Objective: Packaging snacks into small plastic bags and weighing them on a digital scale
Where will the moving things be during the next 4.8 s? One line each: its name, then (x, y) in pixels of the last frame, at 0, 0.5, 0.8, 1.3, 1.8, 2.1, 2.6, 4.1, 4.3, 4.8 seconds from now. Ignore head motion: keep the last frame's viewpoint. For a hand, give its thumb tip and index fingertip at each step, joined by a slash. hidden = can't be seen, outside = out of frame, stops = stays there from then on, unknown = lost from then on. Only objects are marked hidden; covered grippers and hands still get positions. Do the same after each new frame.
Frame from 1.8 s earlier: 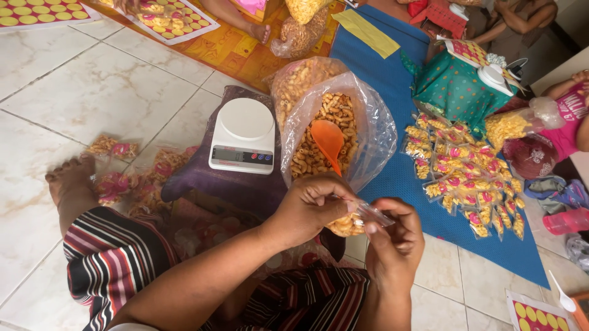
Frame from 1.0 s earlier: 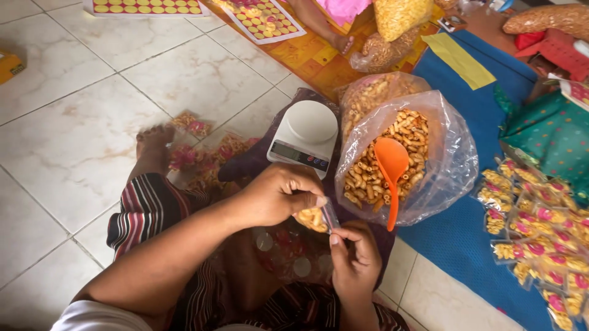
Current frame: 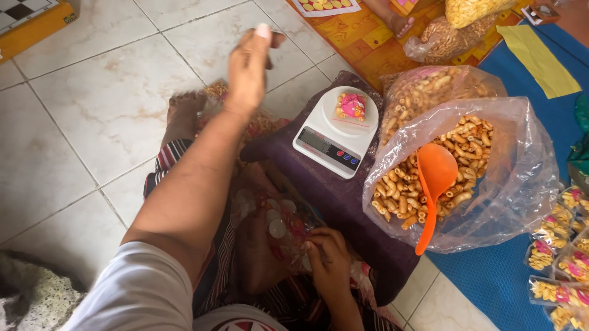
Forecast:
small clear snack bag with pink sticker: hidden hidden hidden hidden hidden hidden (335, 248) (348, 263) (347, 269) (348, 262)
left hand: (262, 32)/(284, 43) (302, 79)/(302, 80) (336, 132)/(353, 110) (343, 118)/(352, 108) (232, 109)/(240, 107) (266, 164)/(269, 157) (328, 242)/(355, 205) (345, 262)/(363, 256) (348, 262)/(363, 259) (342, 262)/(370, 250)
right hand: (306, 246)/(306, 242) (300, 245)/(300, 241) (296, 244)/(295, 240) (289, 245)/(290, 235) (295, 238)/(300, 225) (298, 244)/(296, 240) (351, 286)/(355, 283) (339, 271)/(343, 268) (355, 275)/(353, 275) (343, 269)/(354, 262)

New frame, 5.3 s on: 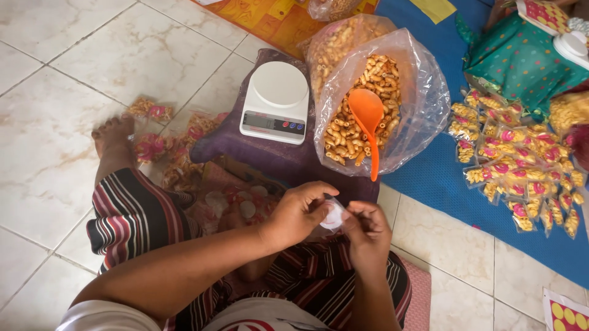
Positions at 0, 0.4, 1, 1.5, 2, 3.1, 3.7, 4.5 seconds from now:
small clear snack bag with pink sticker: (331, 215) (335, 174) (339, 144) (354, 144) (363, 138) (375, 135) (360, 145) (329, 107)
orange plastic scoop: (367, 115) (368, 113) (376, 117) (362, 117) (402, 125) (427, 125) (414, 139) (373, 117)
left hand: (326, 209)/(335, 195) (331, 146)/(332, 142) (354, 143)/(334, 148) (358, 163)/(362, 105) (355, 149)/(357, 95) (390, 143)/(379, 128) (377, 129)/(358, 139) (342, 127)/(329, 65)
right hand: (344, 218)/(351, 205) (366, 160)/(376, 145) (406, 148)/(401, 145) (394, 150)/(391, 140) (461, 169)/(463, 155) (373, 181)/(394, 148) (374, 165)/(383, 156) (408, 148)/(409, 137)

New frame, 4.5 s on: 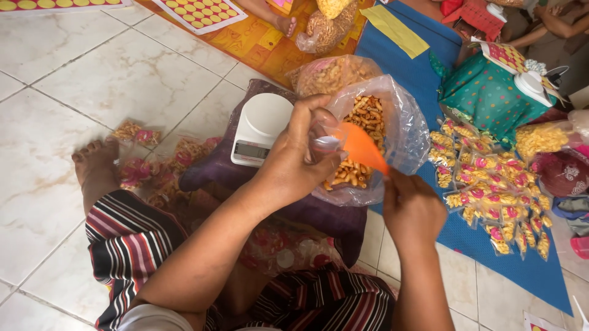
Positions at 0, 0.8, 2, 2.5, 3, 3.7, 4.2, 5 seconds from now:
small clear snack bag with pink sticker: (324, 140) (348, 164) (360, 153) (326, 127) (358, 159) (361, 158) (365, 181) (375, 198)
orange plastic scoop: (360, 147) (368, 149) (389, 150) (347, 157) (389, 148) (400, 140) (398, 175) (445, 215)
left hand: (336, 158)/(326, 102) (346, 179)/(353, 117) (367, 163)/(353, 107) (342, 139)/(304, 67) (352, 172)/(357, 113) (359, 167)/(352, 109) (376, 170)/(365, 170) (364, 201)/(376, 157)
right hand: (394, 178)/(394, 168) (395, 177)/(396, 181) (426, 188)/(428, 185) (370, 177)/(366, 177) (428, 187)/(430, 184) (429, 190)/(436, 182) (343, 201)/(358, 188) (384, 214)/(387, 198)

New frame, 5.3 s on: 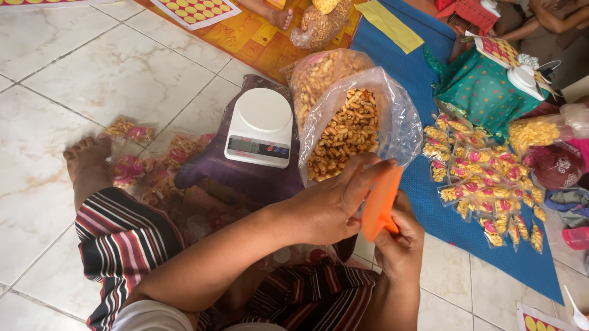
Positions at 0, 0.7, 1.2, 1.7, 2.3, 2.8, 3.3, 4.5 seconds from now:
small clear snack bag with pink sticker: (394, 209) (445, 239) (395, 206) (377, 189) (297, 107) (315, 129) (350, 159) (360, 140)
orange plastic scoop: (381, 201) (543, 298) (445, 201) (413, 200) (369, 158) (341, 147) (376, 152) (395, 125)
left hand: (360, 217)/(387, 161) (352, 182)/(347, 91) (355, 171)/(352, 114) (369, 205)/(374, 171) (323, 132)/(299, 77) (333, 151)/(321, 100) (340, 177)/(338, 138) (359, 158)/(348, 113)
right hand: (369, 229)/(375, 203) (474, 253)/(461, 225) (424, 215)/(426, 212) (393, 206)/(395, 201) (402, 191)/(403, 182) (356, 170)/(354, 156) (408, 197)/(412, 188) (423, 180)/(428, 171)

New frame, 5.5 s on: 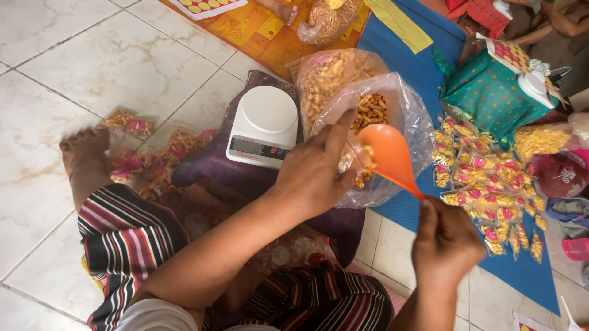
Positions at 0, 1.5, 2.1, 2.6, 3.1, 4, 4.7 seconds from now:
small clear snack bag with pink sticker: (352, 157) (371, 179) (373, 208) (406, 230) (381, 317) (375, 253) (376, 240)
orange plastic scoop: (387, 155) (342, 151) stops
left hand: (352, 170)/(347, 109) (371, 191)/(378, 135) (374, 198)/(389, 163) (367, 189)/(356, 106) (351, 174)/(332, 103) (375, 240)/(382, 237) (374, 228)/(381, 215)
right hand: (431, 200)/(429, 197) (375, 189)/(387, 163) (371, 210)/(373, 194) (435, 249)/(437, 241) outside (391, 253)/(402, 242) (400, 252)/(428, 234)

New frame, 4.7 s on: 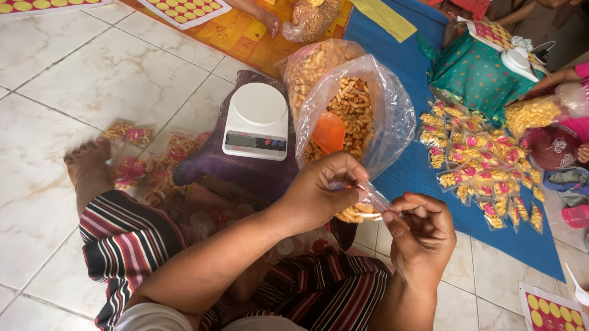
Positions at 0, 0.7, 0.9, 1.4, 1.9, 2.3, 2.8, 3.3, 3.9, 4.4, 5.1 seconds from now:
small clear snack bag with pink sticker: (362, 206) (367, 209) (366, 210) (358, 213) (266, 83) (256, 96) (252, 95) (252, 95) (224, 100) hidden hidden
left hand: (359, 195)/(364, 182) (364, 200)/(368, 176) (361, 198)/(367, 172) (360, 201)/(364, 175) (249, 101)/(255, 95) (244, 113)/(252, 111) (186, 84)/(200, 73) (235, 110)/(238, 99) (208, 87)/(205, 87) (249, 104)/(256, 93) (314, 194)/(348, 141)
right hand: (388, 218)/(411, 197) (382, 214)/(414, 191) (380, 213)/(415, 193) (370, 211)/(407, 190) (338, 223)/(347, 200) (275, 243)/(273, 231) (271, 242)/(267, 234) (255, 249)/(259, 231) (250, 251)/(245, 242) (257, 243)/(250, 227) (366, 191)/(362, 182)

